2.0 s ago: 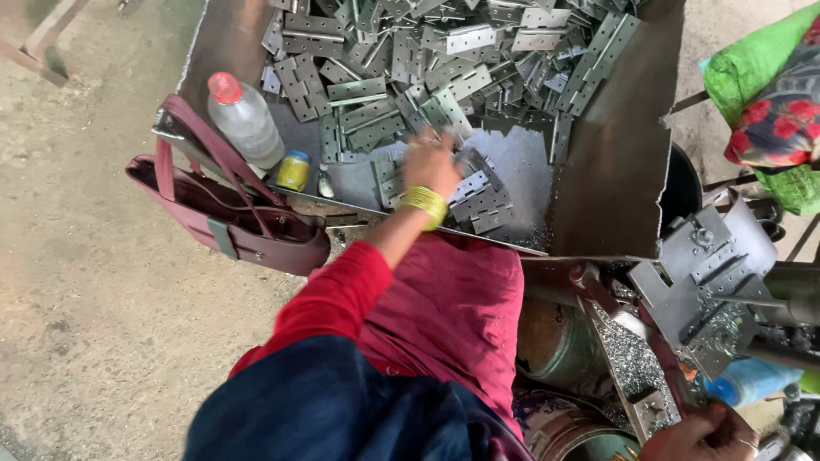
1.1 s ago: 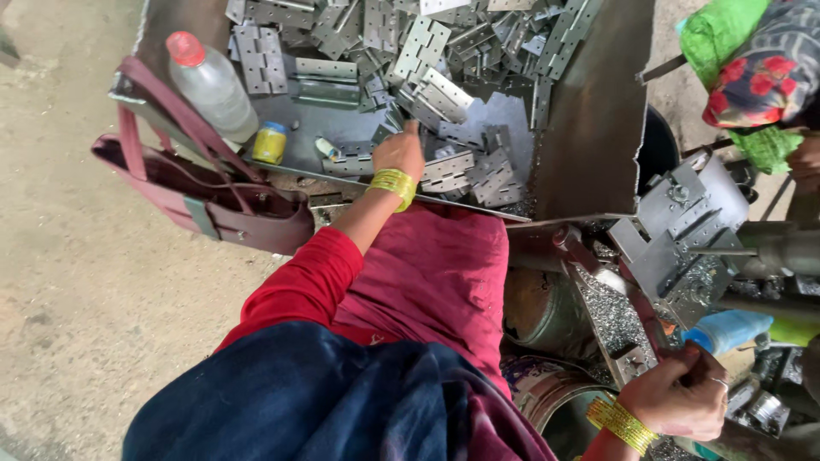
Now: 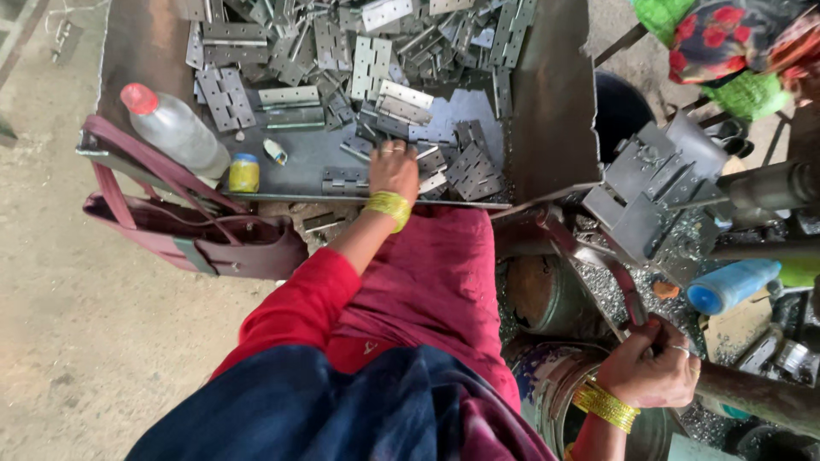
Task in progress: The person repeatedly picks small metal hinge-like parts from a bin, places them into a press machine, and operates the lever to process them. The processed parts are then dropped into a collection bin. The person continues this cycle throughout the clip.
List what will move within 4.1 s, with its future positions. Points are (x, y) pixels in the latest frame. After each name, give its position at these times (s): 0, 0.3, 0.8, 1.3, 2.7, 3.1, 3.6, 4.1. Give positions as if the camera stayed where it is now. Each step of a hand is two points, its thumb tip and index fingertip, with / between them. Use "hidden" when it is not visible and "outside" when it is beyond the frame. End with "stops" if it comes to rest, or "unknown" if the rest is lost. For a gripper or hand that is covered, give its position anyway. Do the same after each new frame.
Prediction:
bent metal press lever with red handle: (610, 261) (607, 263) (610, 265) (605, 272) (565, 293) (570, 290) stops
steel hinge: (674, 182) (674, 182) (674, 182) (674, 182) (687, 173) (694, 166) (703, 150) (714, 129)
steel hinge: (423, 169) (420, 176) (443, 183) (473, 193) (707, 230) (717, 216) (721, 202) (745, 186)
left hand: (412, 169)/(408, 150) (409, 169)/(407, 155) (408, 189)/(407, 189) (406, 163)/(406, 152) (617, 226)/(620, 218) (624, 228)/(620, 218) (630, 215)/(631, 203) (637, 208)/(645, 189)
right hand: (649, 336)/(653, 324) (659, 339)/(660, 330) (641, 337)/(645, 328) (609, 331)/(612, 330) (549, 334)/(559, 334) (547, 332)/(559, 340) stops

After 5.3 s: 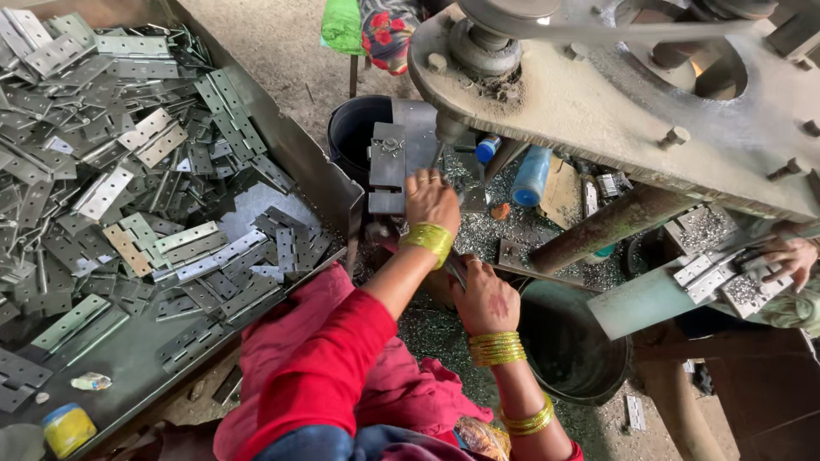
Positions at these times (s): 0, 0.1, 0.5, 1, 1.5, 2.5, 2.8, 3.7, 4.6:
bent metal press lever with red handle: (451, 262) (447, 262) (448, 259) (449, 262) (451, 264) (446, 269) (451, 262) (437, 240) (434, 240)
steel hinge: (442, 175) (438, 190) (428, 182) (425, 188) (425, 177) (419, 152) stops
steel hinge: hidden hidden hidden hidden hidden hidden hidden (261, 261) (290, 245)
left hand: (454, 194)/(445, 193) (443, 207)/(433, 204) (426, 200)/(419, 192) (425, 211)/(420, 212) (428, 203)/(422, 208) (425, 186)/(420, 171) (427, 178)/(422, 163) (291, 272)/(284, 260) (286, 244)/(274, 237)
right hand: (454, 281)/(468, 261) (453, 284)/(466, 262) (458, 295)/(469, 268) (464, 298)/(481, 296) (463, 301)/(479, 301) (460, 310)/(475, 305) (464, 304)/(480, 304) (471, 271)/(482, 262) (458, 265)/(468, 263)

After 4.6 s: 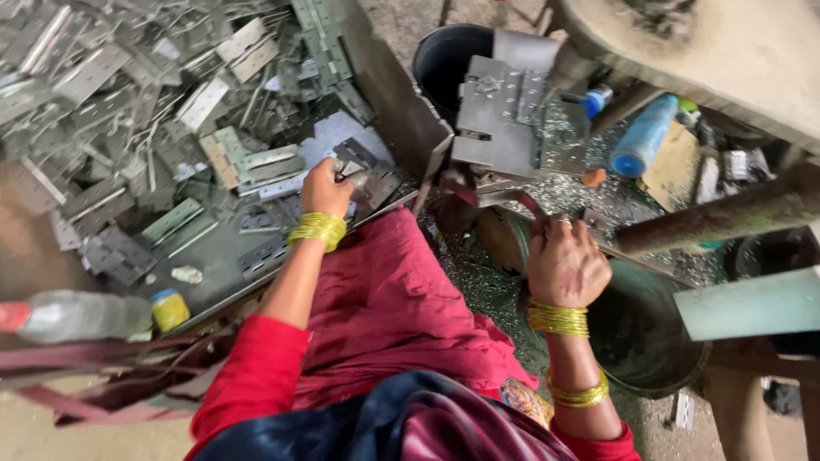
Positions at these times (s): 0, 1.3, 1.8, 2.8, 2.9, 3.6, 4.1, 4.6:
bent metal press lever with red handle: (519, 197) (527, 223) (511, 232) (520, 230) (514, 230) (515, 225) (531, 213) (536, 221)
steel hinge: (536, 99) (536, 99) (525, 82) (532, 55) (531, 55) hidden hidden hidden
steel hinge: (365, 179) (512, 155) (512, 134) (515, 112) (514, 110) (518, 93) (517, 149) (533, 135)
left hand: (362, 179)/(351, 170) (518, 185)/(505, 165) (513, 156)/(502, 143) (506, 140)/(505, 116) (509, 136)/(507, 116) (510, 124)/(507, 112) (509, 190)/(504, 149) (532, 149)/(528, 148)
right hand: (541, 229)/(553, 229) (522, 252)/(549, 221) (515, 278)/(533, 273) (522, 275)/(537, 277) (517, 274)/(532, 276) (521, 272)/(537, 268) (544, 219)/(560, 203) (545, 219)/(555, 207)

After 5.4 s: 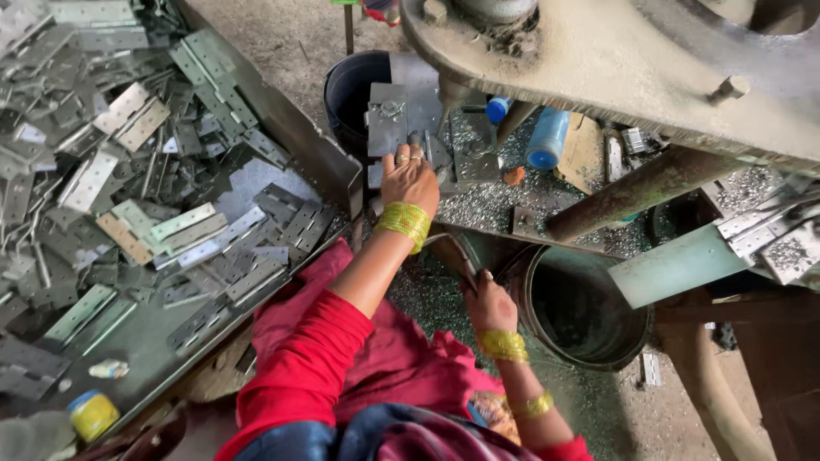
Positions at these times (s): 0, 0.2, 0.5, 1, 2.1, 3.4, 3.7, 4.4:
bent metal press lever with red handle: (452, 239) (455, 237) (455, 239) (452, 240) (451, 232) (440, 211) (440, 212) (457, 232)
steel hinge: (429, 156) (430, 159) (430, 159) (430, 154) (424, 112) stops
steel hinge: hidden hidden hidden hidden hidden (262, 265) (315, 232) (427, 165)
left hand: (431, 176)/(421, 166) (427, 183)/(420, 168) (428, 181)/(424, 169) (426, 179)/(421, 175) (427, 145)/(422, 132) (265, 275)/(255, 264) (309, 232)/(304, 231) (443, 196)/(445, 179)
right hand: (463, 288)/(477, 283) (470, 275)/(484, 272) (464, 287)/(479, 286) (463, 280)/(479, 279) (471, 279)/(485, 273) (474, 217)/(483, 216) (465, 223)/(477, 221) (465, 241)/(473, 236)

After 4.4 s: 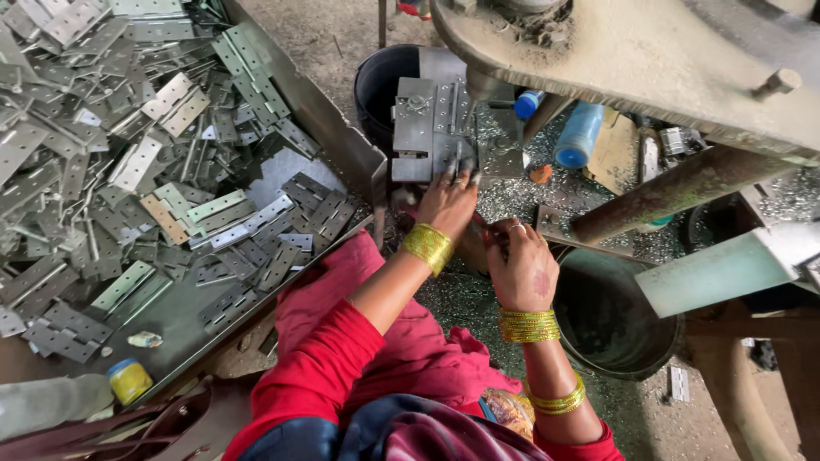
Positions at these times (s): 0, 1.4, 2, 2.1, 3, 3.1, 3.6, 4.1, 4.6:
bent metal press lever with red handle: (482, 227) (479, 232) (471, 243) (473, 240) (475, 224) (476, 222) (478, 239) stops
steel hinge: (452, 108) (452, 75) (452, 62) (454, 62) (450, 59) (450, 59) (450, 59) hidden hidden
steel hinge: (455, 159) (452, 123) (454, 110) (455, 108) (454, 170) (455, 169) (454, 150) stops
left hand: (469, 191)/(473, 174) (449, 152)/(445, 143) (451, 145)/(449, 127) (450, 148)/(451, 125) (459, 187)/(448, 179) (452, 192)/(444, 192) (456, 173)/(449, 172) (457, 186)/(449, 192) (459, 187)/(451, 195)
right hand: (490, 237)/(498, 232) (492, 275)/(508, 271) (480, 288)/(495, 287) (478, 289)/(496, 284) (494, 235)/(505, 218) (490, 236)/(501, 217) (485, 275)/(504, 263) (486, 276)/(502, 274) (485, 282)/(498, 281)

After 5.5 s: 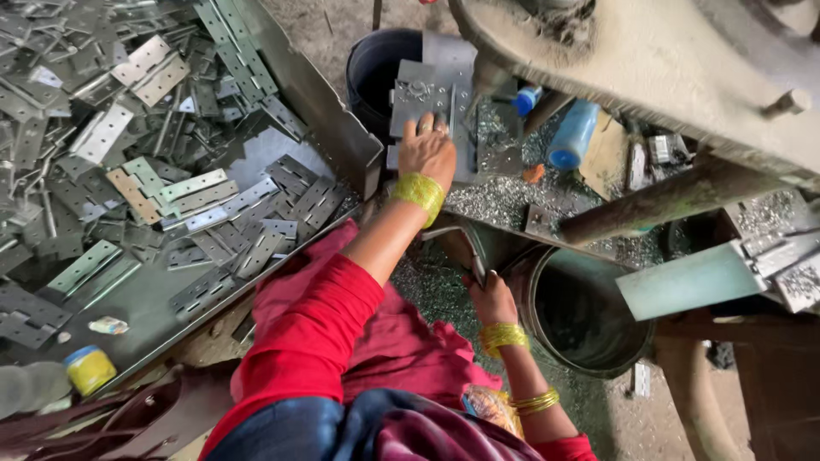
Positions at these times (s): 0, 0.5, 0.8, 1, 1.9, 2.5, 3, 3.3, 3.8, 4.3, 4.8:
bent metal press lever with red handle: (463, 230) (468, 230) (467, 212) (465, 200) (460, 197) (457, 197) (463, 202) (476, 218) (468, 229) (467, 229) (462, 234)
steel hinge: (450, 113) (454, 93) (451, 97) (451, 97) (451, 97) (451, 97) (451, 97) (451, 97) (454, 87) (453, 87) (456, 72)
steel hinge: hidden hidden hidden hidden (213, 223) (237, 227) (417, 151) (452, 150) (451, 139) (451, 139) (452, 123)
left hand: (446, 141)/(444, 140) (456, 128)/(452, 126) (372, 219)/(375, 209) (264, 234)/(257, 212) (230, 233)/(227, 224) (236, 238)/(220, 215) (408, 182)/(416, 167) (451, 178)/(455, 161) (454, 166)/(442, 154) (458, 173)/(444, 171) (457, 151)/(445, 142)
right hand: (466, 275)/(482, 278) (473, 280)/(489, 282) (506, 243)/(522, 227) (518, 205)/(530, 196) (503, 201)/(515, 191) (496, 206)/(511, 200) (490, 219)/(500, 211) (490, 225)/(499, 215) (472, 269)/(490, 261) (475, 272)/(489, 265) (471, 275)/(481, 274)

